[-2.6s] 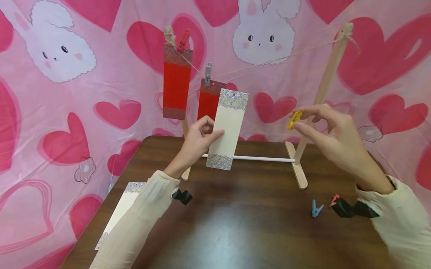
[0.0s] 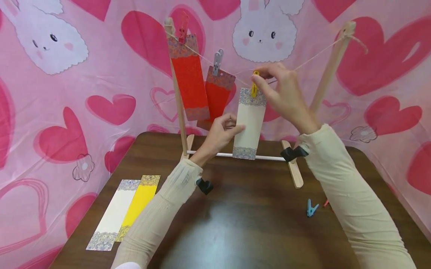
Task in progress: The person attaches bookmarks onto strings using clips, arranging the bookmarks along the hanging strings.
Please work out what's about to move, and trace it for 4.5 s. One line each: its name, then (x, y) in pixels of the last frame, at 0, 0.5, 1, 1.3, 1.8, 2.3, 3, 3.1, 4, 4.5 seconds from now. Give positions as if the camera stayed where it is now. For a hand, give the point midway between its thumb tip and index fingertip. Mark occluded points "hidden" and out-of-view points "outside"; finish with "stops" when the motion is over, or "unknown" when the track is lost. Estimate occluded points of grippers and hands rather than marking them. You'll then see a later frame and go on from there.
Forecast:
cream bookmark with patterned ends: (250, 123) (249, 116) (250, 110) stops
yellow clip: (255, 85) (252, 74) stops
cream bookmark with patterned ends: (115, 212) (115, 212) (115, 212) (115, 212) (115, 212) (115, 212) (115, 212) (115, 212) (127, 204) (152, 195)
left hand: (243, 126) (241, 137) (227, 155) (210, 169) (197, 185) (182, 200) (163, 207) (155, 206) (140, 199) (169, 197)
right hand: (253, 74) (270, 78) (282, 110) (288, 135) (296, 161) (303, 182) (324, 200) (331, 202) (335, 207) (338, 208)

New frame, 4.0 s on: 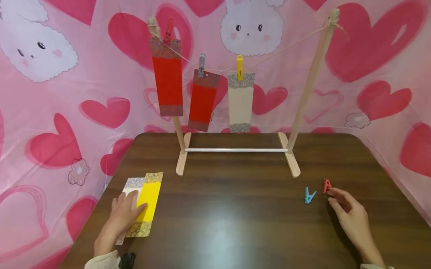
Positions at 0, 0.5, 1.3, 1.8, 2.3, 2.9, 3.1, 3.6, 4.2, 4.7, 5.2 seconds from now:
cream bookmark with patterned ends: (127, 205) (151, 194) (147, 196) (147, 194) (142, 182) (157, 177) (163, 176) (184, 175) (196, 168) (205, 159) (222, 146)
red clip: (327, 186) (327, 186) (327, 186) (332, 190) (334, 192) (337, 198) (334, 198) (334, 196) (336, 194) (340, 181) (341, 170)
left hand: (139, 199) (168, 196) (140, 202) (135, 198) (128, 186) (144, 183) (150, 182) (172, 181) (182, 177) (192, 172) (207, 159)
right hand: (331, 195) (335, 195) (335, 197) (335, 194) (336, 196) (338, 200) (336, 201) (336, 198) (339, 195) (343, 185) (352, 168)

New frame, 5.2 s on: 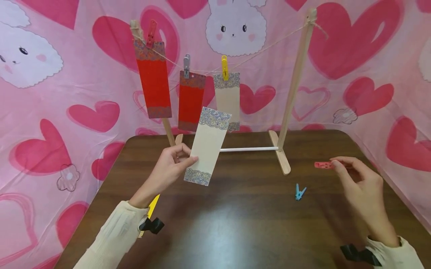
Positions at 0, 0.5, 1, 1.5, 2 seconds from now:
cream bookmark with patterned ends: (207, 146) (224, 118) (250, 108) (261, 106) (257, 104)
red clip: (324, 165) (336, 141) (322, 99) (281, 53) (256, 45)
left hand: (195, 160) (213, 131) (240, 120) (253, 117) (250, 115)
right hand: (337, 163) (343, 137) (328, 95) (287, 32) (255, 29)

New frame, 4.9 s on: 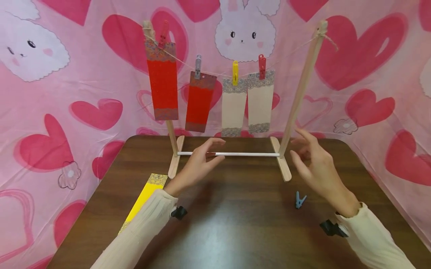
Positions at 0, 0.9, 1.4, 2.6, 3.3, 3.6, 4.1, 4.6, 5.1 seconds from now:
yellow bookmark with patterned ends: (143, 200) (143, 200) (143, 200) (143, 200) (138, 205) (135, 201) (133, 193) (135, 192) (134, 196)
left hand: (225, 150) (192, 160) (180, 170) (140, 188) (143, 206) (139, 197) (137, 187) (141, 186) (146, 187)
right hand: (297, 142) (306, 153) (310, 167) (308, 192) (306, 194) (304, 194) (303, 196) (306, 196) (311, 192)

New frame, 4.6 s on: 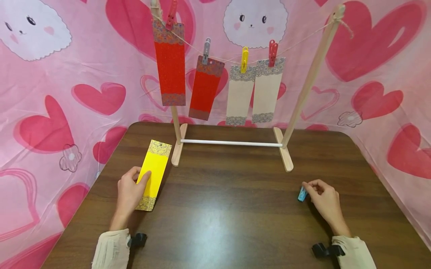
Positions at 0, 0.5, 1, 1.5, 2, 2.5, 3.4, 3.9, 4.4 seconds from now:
yellow bookmark with patterned ends: (152, 174) (154, 176) (162, 171) (171, 168) (170, 165) (187, 162) (234, 145) (247, 134) (273, 118)
blue clip: (303, 194) (306, 192) (336, 190) (341, 185) (341, 174) (355, 166) (360, 139) (363, 119) (364, 80)
left hand: (145, 173) (150, 174) (155, 171) (161, 172) (164, 172) (180, 166) (215, 152) (232, 140) (259, 124)
right hand: (308, 187) (313, 183) (342, 185) (352, 181) (348, 171) (361, 165) (361, 138) (367, 116) (367, 76)

